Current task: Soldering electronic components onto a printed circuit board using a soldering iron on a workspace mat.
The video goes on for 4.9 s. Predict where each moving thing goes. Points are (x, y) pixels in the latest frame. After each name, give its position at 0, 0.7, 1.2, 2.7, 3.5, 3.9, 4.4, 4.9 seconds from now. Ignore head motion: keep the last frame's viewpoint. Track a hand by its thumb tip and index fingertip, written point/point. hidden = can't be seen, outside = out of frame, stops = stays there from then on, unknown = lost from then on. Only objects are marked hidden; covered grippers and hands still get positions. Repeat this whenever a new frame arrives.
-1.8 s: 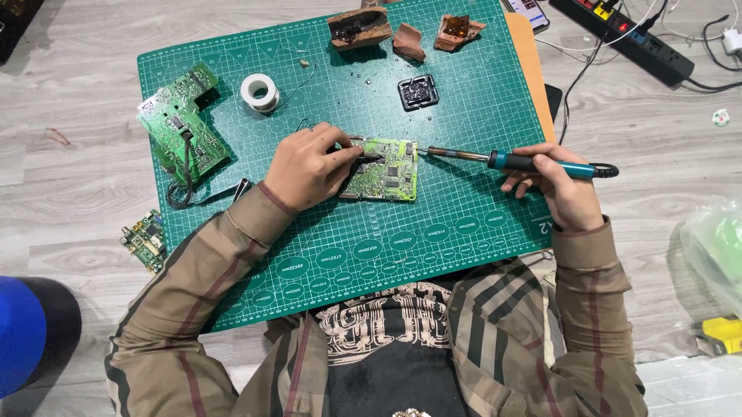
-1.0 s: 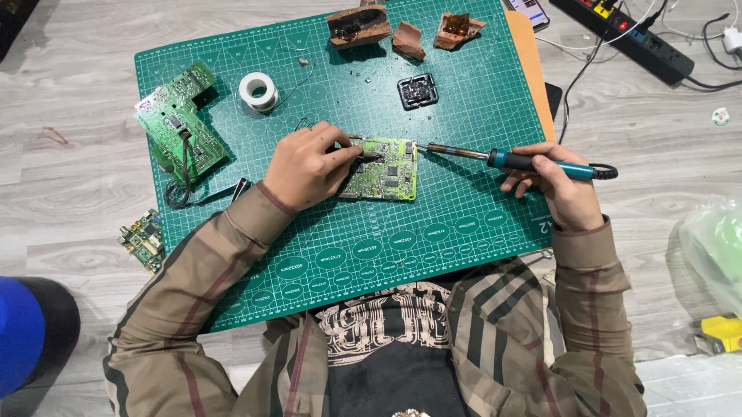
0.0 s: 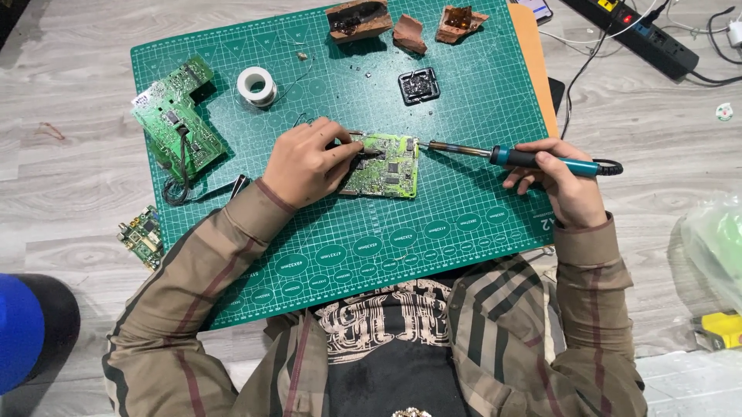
right hand: (541, 154)/(520, 146) (541, 155)/(519, 147) (540, 158)/(519, 148) (540, 158)/(518, 151) (537, 163)/(518, 156) (533, 168)/(515, 158) (538, 160)/(520, 152) (539, 161)/(522, 153)

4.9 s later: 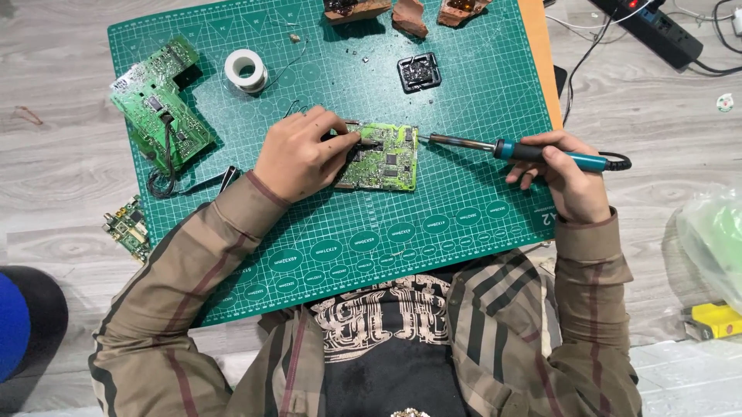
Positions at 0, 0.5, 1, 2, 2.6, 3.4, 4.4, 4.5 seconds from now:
teal-handled soldering iron: (515, 151) (515, 154) (515, 153) (512, 161) (508, 161) stops
right hand: (546, 151)/(528, 143) (545, 152)/(526, 145) (545, 152)/(526, 143) (543, 158)/(523, 150) (535, 161)/(517, 150) (535, 162)/(517, 152) stops

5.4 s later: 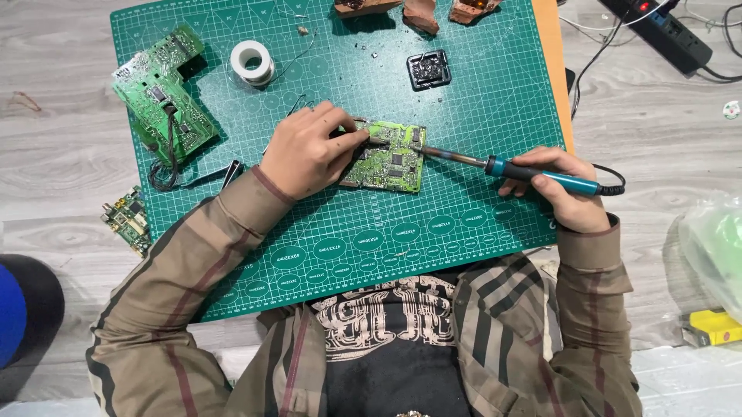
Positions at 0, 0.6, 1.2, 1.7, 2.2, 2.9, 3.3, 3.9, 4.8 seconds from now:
teal-handled soldering iron: (508, 169) (513, 176) (516, 175) (516, 175) (516, 176) (517, 178) (490, 189) stops
metal tweezers: (370, 140) (371, 142) (378, 164) (380, 163) (379, 165) (379, 164) (360, 143) stops
left hand: (354, 138)/(363, 134) (362, 133)/(363, 135) (374, 156)/(372, 158) (375, 156)/(373, 157) (374, 156)/(374, 157) (376, 149)/(378, 153) (354, 132)/(354, 134) (354, 138)/(351, 140) (356, 138)/(353, 141)
right hand: (531, 180)/(520, 162) (548, 166)/(525, 168) (550, 151)/(536, 166) (547, 153)/(534, 168) (549, 153)/(537, 169) (548, 154)/(538, 170) (515, 182)/(497, 186) (513, 183)/(494, 187) (520, 181)/(500, 184)

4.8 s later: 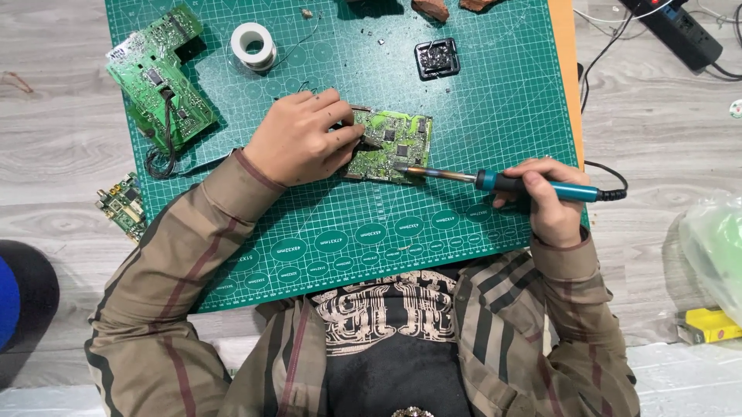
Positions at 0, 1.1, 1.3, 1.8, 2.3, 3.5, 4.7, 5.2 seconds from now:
teal-handled soldering iron: (499, 182) (492, 188) (492, 188) (488, 188) (485, 189) (490, 186) stops
right hand: (527, 176)/(506, 179) (518, 182)/(500, 185) (517, 183)/(500, 186) (513, 184)/(496, 185) stops

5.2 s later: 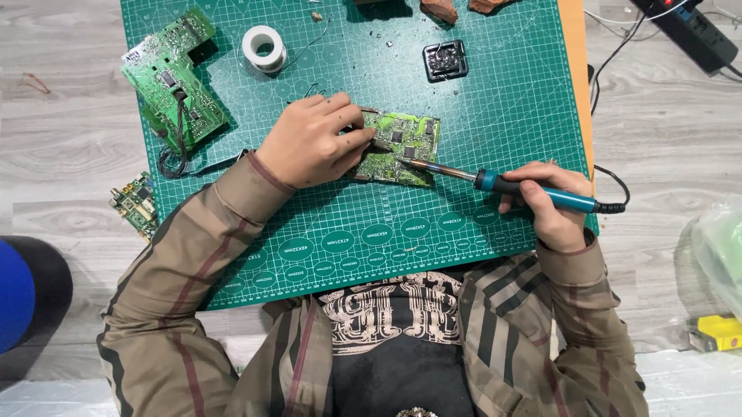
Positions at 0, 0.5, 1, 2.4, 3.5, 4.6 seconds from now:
teal-handled soldering iron: (499, 183) (495, 186) (499, 185) (522, 178) (502, 181) (501, 183)
right hand: (523, 184)/(504, 184) (520, 184)/(504, 184) (525, 182)/(509, 184) (561, 168)/(543, 172) (533, 175)/(515, 177) (532, 178)/(514, 180)

